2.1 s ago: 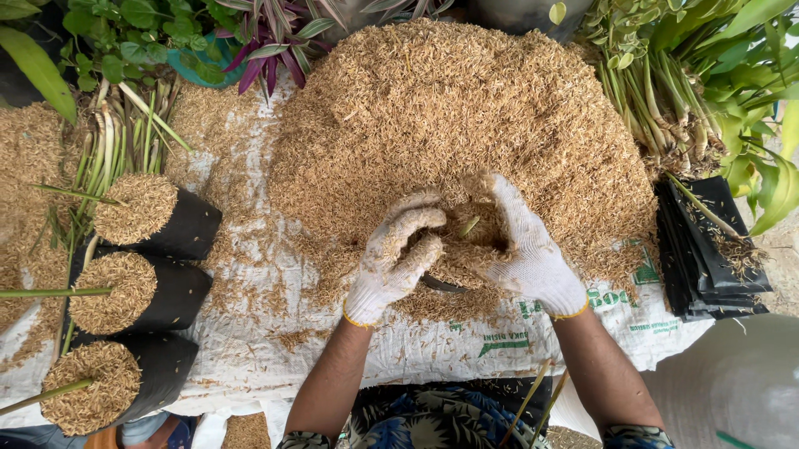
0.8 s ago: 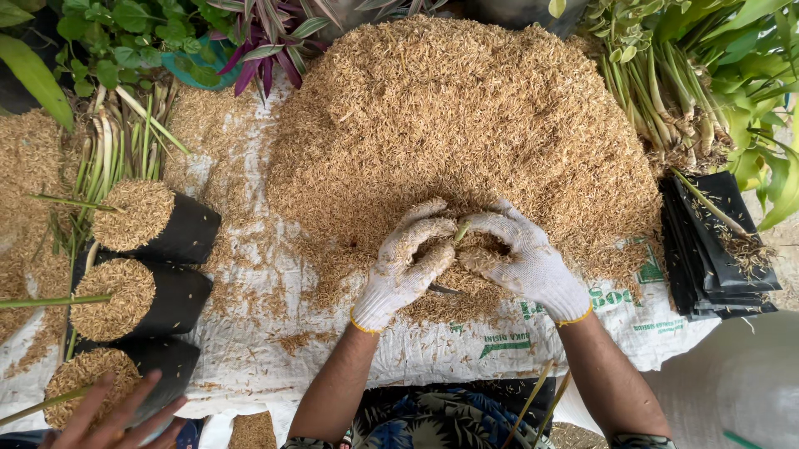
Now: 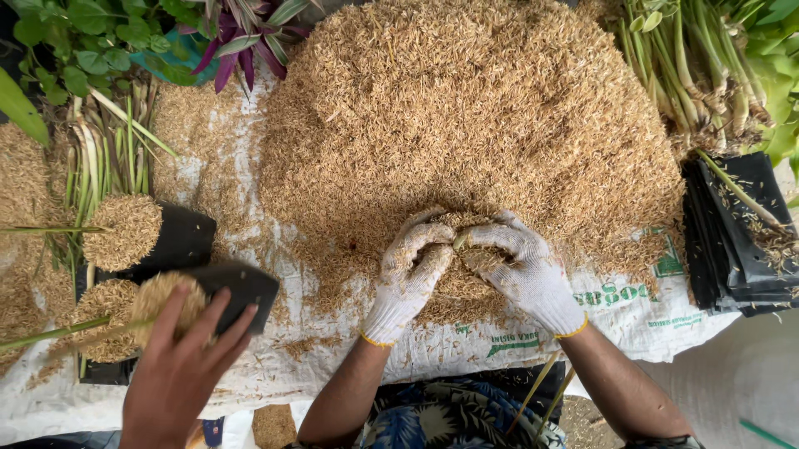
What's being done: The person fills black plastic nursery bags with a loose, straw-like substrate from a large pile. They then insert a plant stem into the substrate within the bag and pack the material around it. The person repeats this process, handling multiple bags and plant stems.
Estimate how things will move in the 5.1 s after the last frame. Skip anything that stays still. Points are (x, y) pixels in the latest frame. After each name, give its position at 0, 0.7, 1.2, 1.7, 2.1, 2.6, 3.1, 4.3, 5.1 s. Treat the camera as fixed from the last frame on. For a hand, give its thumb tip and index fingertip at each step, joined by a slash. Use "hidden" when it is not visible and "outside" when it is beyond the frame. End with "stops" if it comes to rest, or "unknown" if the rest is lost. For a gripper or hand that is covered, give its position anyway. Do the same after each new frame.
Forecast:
left hand: (443, 248)/(444, 229) (438, 235)/(435, 199) (441, 224)/(443, 195) (452, 253)/(421, 217) (447, 252)/(421, 209) (448, 245)/(428, 205) (442, 246)/(435, 209) (440, 264)/(415, 220) (438, 238)/(423, 199)
right hand: (471, 268)/(460, 235) (459, 260)/(444, 239) (456, 251)/(447, 232) (461, 290)/(463, 244) (470, 275)/(448, 232) (446, 272)/(435, 246) (459, 258)/(443, 246) (472, 272)/(470, 244) (460, 253)/(451, 241)

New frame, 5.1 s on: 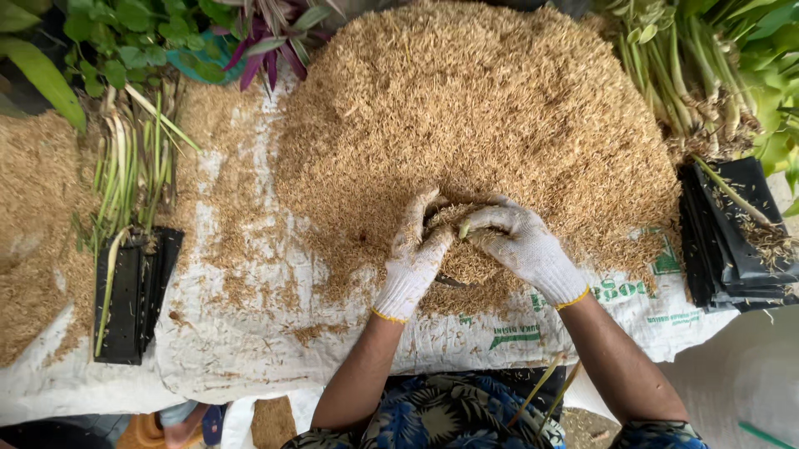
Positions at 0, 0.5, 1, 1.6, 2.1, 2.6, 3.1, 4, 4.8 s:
left hand: (446, 224)/(433, 186) (451, 217)/(444, 175) (461, 255)/(412, 209) (451, 226)/(427, 186) (443, 220)/(443, 181) (413, 256)/(398, 217) (404, 269)/(400, 237) (448, 198)/(456, 175) (446, 221)/(424, 177)
right hand: (467, 236)/(459, 225) (463, 231)/(450, 220) (471, 261)/(474, 230) (470, 239)/(468, 221) (465, 235)/(453, 216) (487, 225)/(480, 205) (481, 220)/(477, 206) (513, 209)/(505, 191) (466, 250)/(476, 219)

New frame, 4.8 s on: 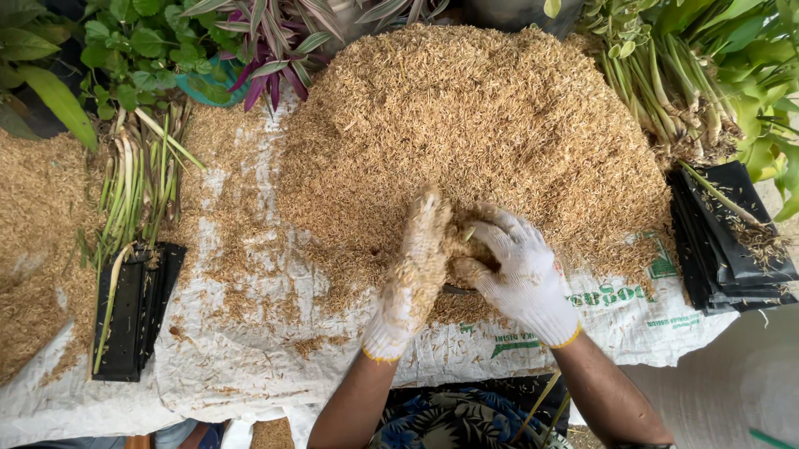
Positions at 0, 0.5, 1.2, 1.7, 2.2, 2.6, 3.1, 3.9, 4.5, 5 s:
black nursery bag filled with husks and a green stem: (464, 249) (459, 249) (459, 244) (460, 251) (458, 249) (457, 247) (455, 247) (459, 252) (461, 261) (382, 285)
left hand: (442, 231)/(419, 190) (443, 239)/(424, 195) (444, 255)/(438, 208) (449, 269)/(431, 231) (444, 254)/(413, 215) (447, 237)/(436, 202) (460, 226)/(449, 198) (458, 209)/(442, 186) (431, 292)/(418, 234) (384, 314)/(346, 257)
right hand: (461, 257)/(470, 226) (465, 257)/(461, 222) (473, 267)/(474, 226) (472, 270)/(475, 237) (463, 269)/(469, 229) (469, 260)/(460, 234) (467, 247)/(442, 228) (455, 230)/(442, 222) (483, 281)/(496, 272) (432, 302)/(423, 261)

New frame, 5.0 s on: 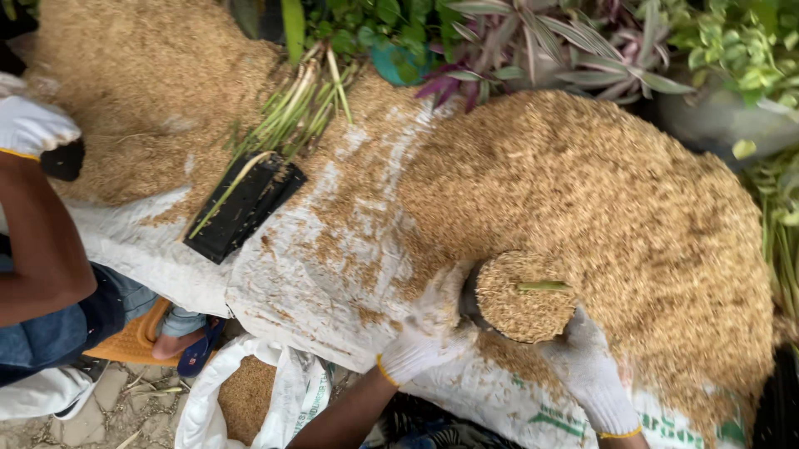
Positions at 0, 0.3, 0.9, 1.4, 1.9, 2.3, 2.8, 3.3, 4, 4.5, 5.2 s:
black nursery bag filled with husks and a green stem: (518, 296) (403, 196) (363, 95) (365, 80) stops
left hand: (481, 321)/(473, 256) (392, 242)/(359, 189) (369, 134)/(333, 107) (375, 110)/(334, 99) (371, 107)/(331, 100) (371, 117)/(340, 115) (385, 154)/(380, 149) (427, 151)/(428, 139) (477, 87)/(463, 93) (434, 139)/(459, 132) (430, 187)/(433, 177)
right hand: (531, 334)/(535, 295) (404, 219)/(417, 187) (379, 104)/(382, 98) (389, 90)/(400, 90) (383, 73)/(393, 78) (390, 82)/(394, 87) (375, 215)/(371, 201) (460, 273)/(465, 252) (483, 289)/(490, 270) (485, 290)/(488, 275) (419, 306)/(415, 286)

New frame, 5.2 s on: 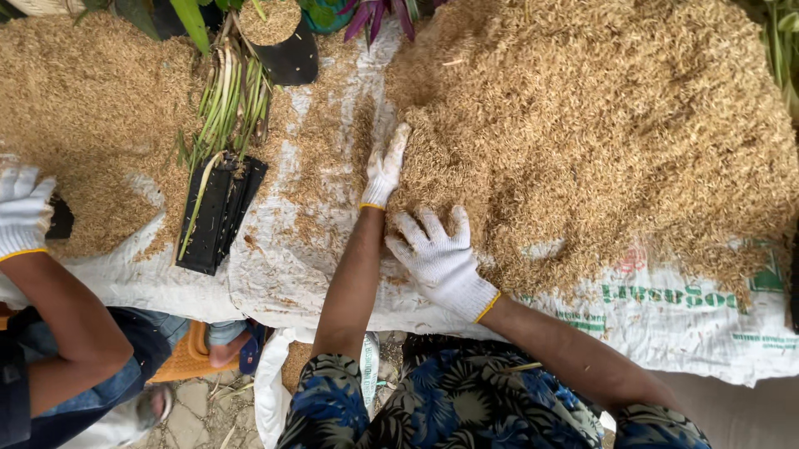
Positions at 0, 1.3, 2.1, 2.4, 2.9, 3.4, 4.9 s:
left hand: (396, 130)/(398, 118) (429, 130)/(412, 132) (438, 142)/(417, 134) (435, 144)/(414, 138) (436, 140)/(416, 132) (400, 129)/(395, 123) (379, 173)/(374, 150)
right hand: (403, 257)/(391, 240) (536, 230)/(546, 213) (521, 202)/(525, 200) (575, 206)/(584, 187) (535, 208)/(538, 204) (429, 271)/(424, 256) (533, 228)/(539, 210)

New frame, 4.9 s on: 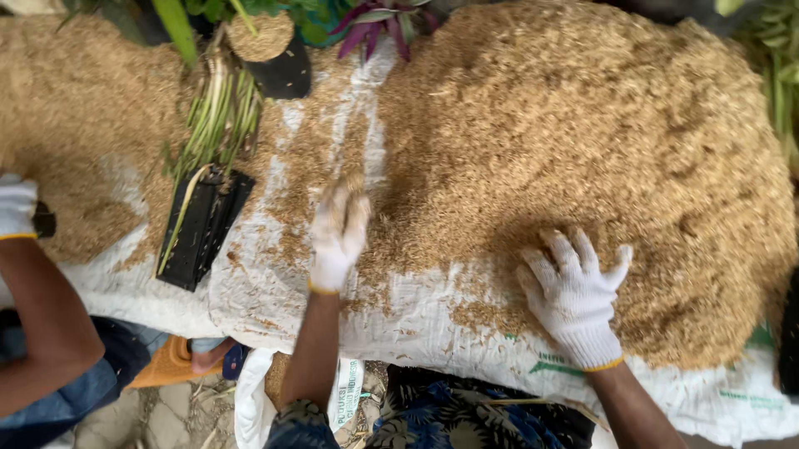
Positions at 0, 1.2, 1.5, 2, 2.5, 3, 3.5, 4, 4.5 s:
left hand: (366, 201)/(362, 177) (399, 95)/(412, 88) (378, 152)/(390, 140) (346, 233)/(378, 208) (424, 238)/(398, 194) (426, 241)/(418, 204) (412, 260)/(401, 215) (438, 269)/(433, 226) (513, 288)/(503, 236)
right hand: (524, 267)/(530, 249) (515, 257)/(524, 245) (515, 258)/(521, 247) (461, 295)/(465, 273) (460, 272)/(454, 253) (476, 260)/(480, 247) (517, 265)/(517, 258) (518, 273)/(518, 257) (556, 258)/(555, 255)

